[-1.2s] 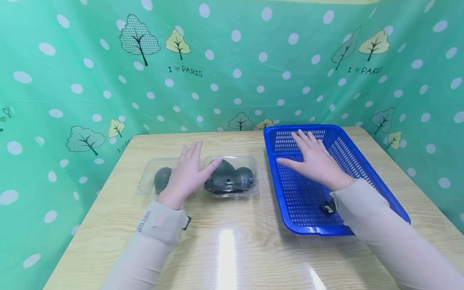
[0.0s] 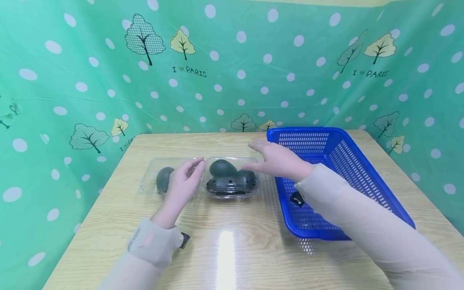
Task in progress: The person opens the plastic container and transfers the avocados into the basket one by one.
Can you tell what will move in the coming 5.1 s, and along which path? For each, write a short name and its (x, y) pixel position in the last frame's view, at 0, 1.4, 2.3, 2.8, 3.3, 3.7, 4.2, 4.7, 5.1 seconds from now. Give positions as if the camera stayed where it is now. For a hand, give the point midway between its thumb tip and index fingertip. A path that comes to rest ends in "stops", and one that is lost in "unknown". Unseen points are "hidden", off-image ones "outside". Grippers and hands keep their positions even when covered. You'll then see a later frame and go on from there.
left hand: (200, 160) (198, 189) (209, 199) (216, 200) stops
right hand: (242, 154) (232, 188) (229, 188) (227, 185) (225, 184) (225, 181) (223, 180) (222, 179) (228, 181)

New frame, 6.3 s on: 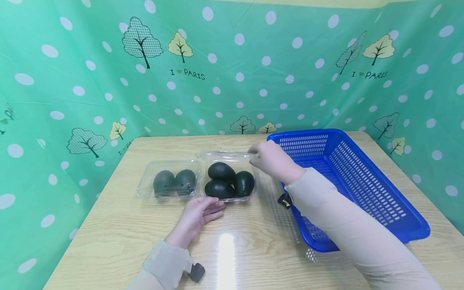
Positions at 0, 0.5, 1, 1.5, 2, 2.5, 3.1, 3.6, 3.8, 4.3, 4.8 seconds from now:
clear plastic clamshell container: (229, 176) (229, 172) (229, 170) (229, 168) (229, 166) (229, 166) (230, 171) stops
right hand: (247, 157) (248, 146) (249, 139) (249, 133) (251, 129) (251, 139) (247, 147) (243, 149) (241, 150) (233, 158) (227, 167)

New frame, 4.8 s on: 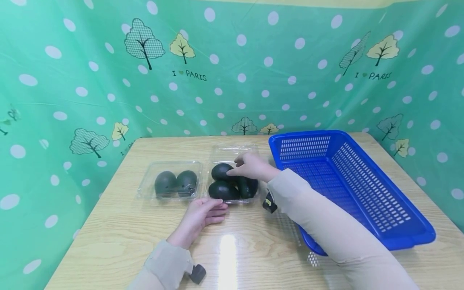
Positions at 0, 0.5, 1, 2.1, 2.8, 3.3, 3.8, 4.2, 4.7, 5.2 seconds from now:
right hand: (228, 168) (224, 174) (222, 174) (222, 178) (223, 179) (222, 178) (222, 178) (221, 177) (221, 174) (219, 172)

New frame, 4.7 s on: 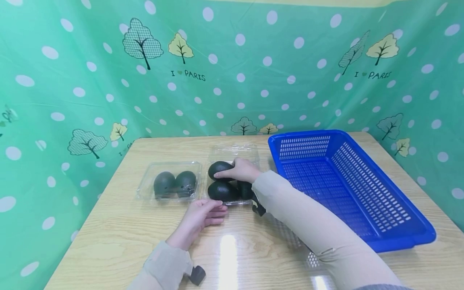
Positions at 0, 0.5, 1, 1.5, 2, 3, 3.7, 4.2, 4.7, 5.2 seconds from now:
dark green avocado: (221, 171) (221, 170) (220, 169) (220, 167) (221, 164) (226, 156) (238, 154) (248, 147) (261, 140) (277, 137)
right hand: (220, 174) (218, 172) (217, 170) (217, 168) (218, 164) (223, 158) (235, 155) (247, 146) (260, 139) (276, 138)

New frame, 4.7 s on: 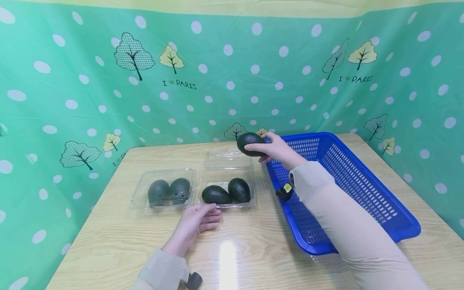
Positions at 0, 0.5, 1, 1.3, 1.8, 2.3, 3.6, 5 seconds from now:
dark green avocado: (252, 144) (267, 141) (277, 145) (280, 147) (283, 152) (288, 157) (295, 164) (294, 165)
right hand: (251, 143) (266, 141) (276, 144) (280, 146) (282, 152) (287, 157) (295, 163) (296, 163)

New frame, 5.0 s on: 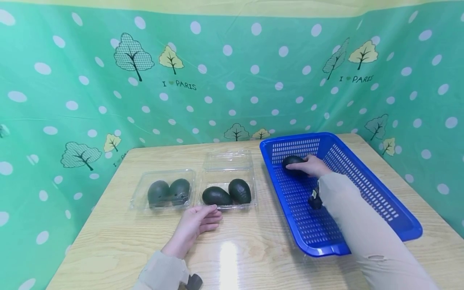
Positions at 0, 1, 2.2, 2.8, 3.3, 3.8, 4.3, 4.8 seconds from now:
right hand: (296, 164) (294, 163) (292, 147) (284, 142) (277, 142) (265, 144) (261, 143) (251, 141)

